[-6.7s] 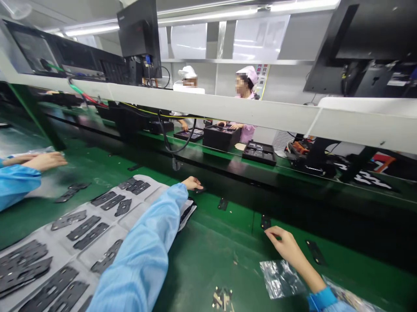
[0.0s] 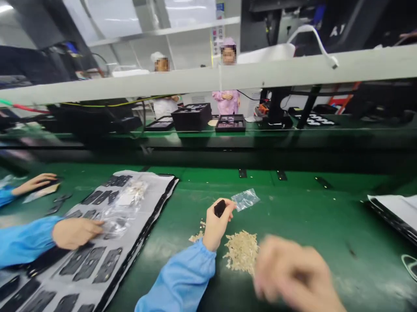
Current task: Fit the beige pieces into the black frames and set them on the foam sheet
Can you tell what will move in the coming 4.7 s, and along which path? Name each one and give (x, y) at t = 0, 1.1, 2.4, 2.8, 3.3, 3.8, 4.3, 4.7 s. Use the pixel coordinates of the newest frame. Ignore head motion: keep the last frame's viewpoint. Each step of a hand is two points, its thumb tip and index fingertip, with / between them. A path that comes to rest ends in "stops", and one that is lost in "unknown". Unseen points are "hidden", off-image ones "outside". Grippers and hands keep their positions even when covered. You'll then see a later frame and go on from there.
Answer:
black plastic frame: (220, 208) (230, 224) (229, 222) (229, 224) (229, 225) (227, 221) (228, 222) (236, 235)
small beige piece: hidden hidden (244, 221) (244, 220) (248, 219) (252, 217) stops
left hand: (234, 204)/(234, 208) (241, 224)/(242, 228) (242, 221)/(243, 222) (243, 221)/(244, 223) (242, 225)/(245, 230) (238, 220)/(240, 225) (239, 221)/(240, 225) (239, 236)/(248, 240)

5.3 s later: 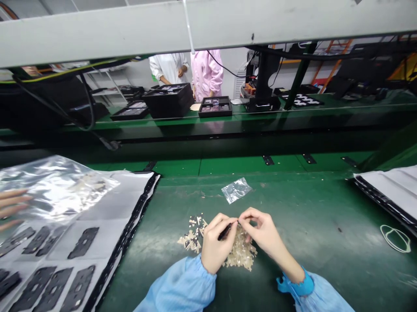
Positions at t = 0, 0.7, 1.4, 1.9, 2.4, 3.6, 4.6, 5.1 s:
black plastic frame: (225, 231) (220, 221) (218, 206) (221, 207) (221, 208) (227, 215) (227, 216) (222, 216)
left hand: (236, 225)/(241, 221) (235, 219)/(236, 220) (221, 209)/(218, 203) (225, 211)/(221, 209) (225, 212)/(221, 210) (230, 216)/(225, 214) (229, 217)/(226, 211) (227, 216)/(223, 211)
right hand: (237, 220)/(238, 223) (239, 218)/(239, 220) (239, 217)/(231, 219) (238, 216)/(230, 216) (241, 216)/(233, 215) (237, 220)/(237, 224) (239, 221)/(237, 224) (236, 217)/(234, 220)

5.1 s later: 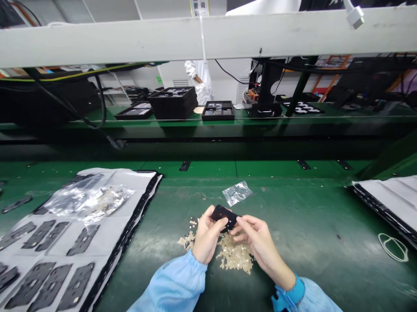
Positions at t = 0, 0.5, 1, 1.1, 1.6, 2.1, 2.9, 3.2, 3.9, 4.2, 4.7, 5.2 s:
black plastic frame: (225, 217) (231, 222) (235, 226) (236, 226) (230, 230) (229, 198) (244, 169) stops
black plastic frame: (185, 166) (185, 166) (185, 166) (185, 166) (185, 166) (185, 166) (198, 160) (212, 198) (144, 251) (158, 250) (160, 248) (173, 243)
left hand: (228, 218)/(225, 213) (231, 220)/(231, 213) (234, 223)/(237, 224) (234, 224)/(237, 225) (235, 227)/(241, 225) (226, 215)/(228, 198) (209, 165)/(208, 164) (220, 197)/(225, 194) (176, 232)/(179, 226) (181, 237)/(181, 241) (180, 235)/(181, 241) (196, 229)/(199, 230)
right hand: (238, 219)/(235, 223) (238, 222)/(236, 221) (242, 224)/(233, 223) (243, 224)/(233, 223) (243, 227)/(232, 226) (240, 195)/(238, 197) (255, 176)/(253, 175) (228, 194)/(226, 197) (233, 217)/(230, 220) (234, 217)/(232, 221) (236, 216)/(234, 221) (228, 225)/(226, 228)

